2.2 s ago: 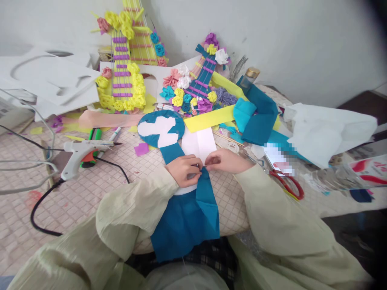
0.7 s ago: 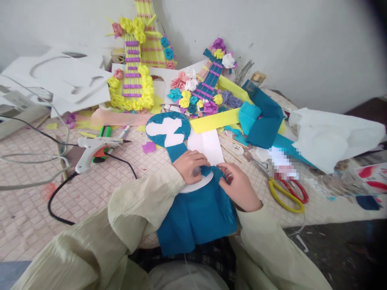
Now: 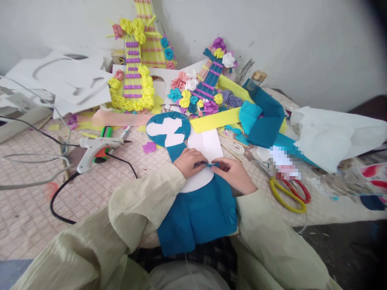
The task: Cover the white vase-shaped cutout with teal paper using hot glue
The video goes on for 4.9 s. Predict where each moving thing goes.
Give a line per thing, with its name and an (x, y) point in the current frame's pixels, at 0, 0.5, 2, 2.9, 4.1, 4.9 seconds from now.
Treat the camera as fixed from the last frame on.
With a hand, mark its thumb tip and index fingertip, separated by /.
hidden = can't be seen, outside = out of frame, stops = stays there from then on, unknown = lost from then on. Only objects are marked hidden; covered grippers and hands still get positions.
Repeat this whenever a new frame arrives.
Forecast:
vase-shaped cutout with teal paper: (191, 181) (190, 181) (189, 178) (184, 179) (177, 169) (172, 172)
red and yellow scissors: (282, 187) (282, 187) (282, 187) (282, 187) (281, 185) (232, 260)
left hand: (206, 167)/(208, 164) (205, 162)/(205, 163) (202, 152)/(205, 150) (158, 178)/(159, 156) (174, 197)/(178, 191) (168, 206)/(174, 204)
right hand: (213, 167)/(211, 163) (214, 169)/(213, 172) (228, 173)/(224, 167) (222, 205)/(211, 179) (280, 191)/(283, 185) (219, 251)/(217, 281)

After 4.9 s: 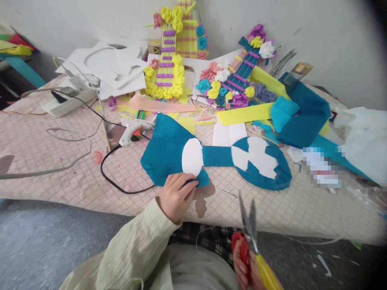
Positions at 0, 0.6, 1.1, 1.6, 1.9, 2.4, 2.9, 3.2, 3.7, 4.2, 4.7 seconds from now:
red and yellow scissors: (252, 247) (224, 240) (215, 231) (213, 230) (212, 231) (213, 232) (213, 233) (213, 234) (212, 232) (217, 233) (222, 241)
left hand: (194, 186)/(199, 185) (193, 186)/(197, 188) (192, 188)/(194, 194) (193, 191)/(195, 195) (193, 191)/(195, 195) (193, 191)/(194, 195) (193, 192)/(195, 196) (193, 192)/(195, 196) (193, 191)/(195, 196) (192, 190)/(193, 195) (188, 186)/(190, 186)
right hand: (238, 237)/(233, 264) (221, 253)/(214, 251) (211, 235)/(207, 248) (208, 229)/(205, 242) (207, 230)/(204, 246) (209, 230)/(205, 248) (209, 235)/(206, 250) (208, 236)/(206, 252) (207, 232)/(206, 254) (215, 228)/(211, 258) (222, 242)/(215, 272)

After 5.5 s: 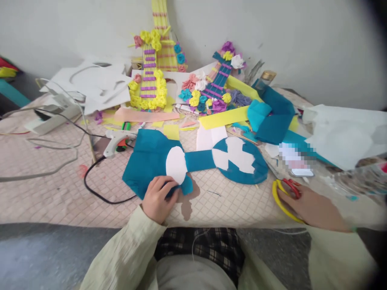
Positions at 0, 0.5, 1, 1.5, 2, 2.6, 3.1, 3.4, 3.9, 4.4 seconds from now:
vase-shaped cutout with teal paper: (183, 163) (181, 160) (179, 159) (177, 155) (178, 156) (179, 156) (178, 157) (178, 156) (178, 156) (180, 161)
left hand: (176, 188)/(179, 186) (175, 190)/(179, 187) (176, 193)/(179, 194) (177, 192)/(178, 192) (173, 177)/(173, 167) (168, 179)/(172, 174) (169, 180)/(172, 176) (169, 178)/(171, 173) (169, 175)/(171, 169) (169, 173)/(166, 163)
right hand: (280, 191)/(290, 190) (188, 182)/(180, 185) (178, 178)/(180, 180) (174, 177)/(174, 178) (174, 173)/(172, 172) (178, 172)/(179, 174) (178, 174)/(180, 175) (177, 174)/(179, 175) (178, 173)/(182, 172) (185, 180)/(189, 190)

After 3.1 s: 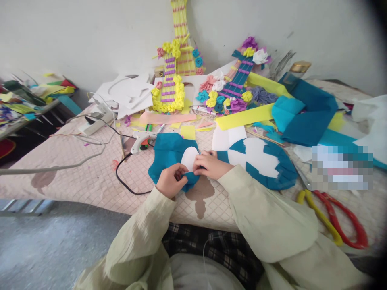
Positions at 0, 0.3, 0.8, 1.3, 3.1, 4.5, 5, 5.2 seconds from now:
vase-shaped cutout with teal paper: (193, 155) (193, 155) (194, 155) (195, 160) (207, 166) (205, 168) stops
left hand: (185, 177)/(188, 174) (184, 175)/(186, 171) (185, 173)/(187, 167) (184, 170)/(183, 161) (205, 167)/(204, 164) (209, 156)/(217, 159) (213, 155)/(216, 157) (219, 156)/(216, 157)
right hand: (193, 173)/(195, 174) (192, 172)/(194, 174) (194, 171)/(197, 170) (200, 178)/(203, 188) (242, 154)/(236, 147) (226, 163)/(221, 157) (221, 166)/(217, 160) (222, 167)/(217, 160)

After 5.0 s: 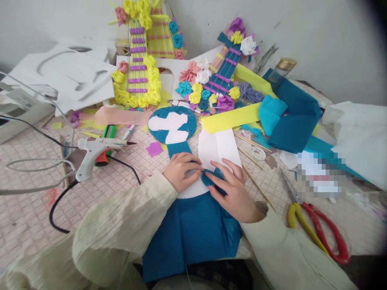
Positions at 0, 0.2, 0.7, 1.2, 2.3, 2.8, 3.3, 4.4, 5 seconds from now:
right hand: (211, 185)/(205, 176) (211, 186)/(205, 176) (222, 182)/(217, 178) (223, 182)/(211, 174) (220, 185)/(209, 181) (218, 185)/(209, 181) (219, 186)/(209, 181) (209, 184)/(200, 169) (208, 186)/(200, 174)

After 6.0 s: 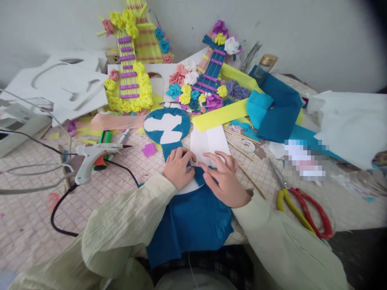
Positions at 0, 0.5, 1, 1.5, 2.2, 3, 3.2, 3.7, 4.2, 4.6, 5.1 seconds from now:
left hand: (191, 168)/(195, 162) (191, 168)/(195, 161) (191, 168)/(195, 162) (191, 168)/(196, 167) (191, 168)/(195, 166) (191, 168)/(198, 166) (192, 170)/(203, 173) (193, 171)/(203, 176) (193, 171)/(203, 177) (193, 169)/(201, 172) (196, 170)/(199, 168)
right hand: (207, 173)/(199, 165) (213, 177)/(204, 166) (212, 188)/(204, 181) (213, 191)/(205, 184) (206, 186)/(198, 176) (207, 191)/(198, 178) (208, 188)/(200, 178) (210, 169)/(206, 158) (212, 169)/(206, 162) (216, 178)/(204, 174) (217, 178)/(203, 174)

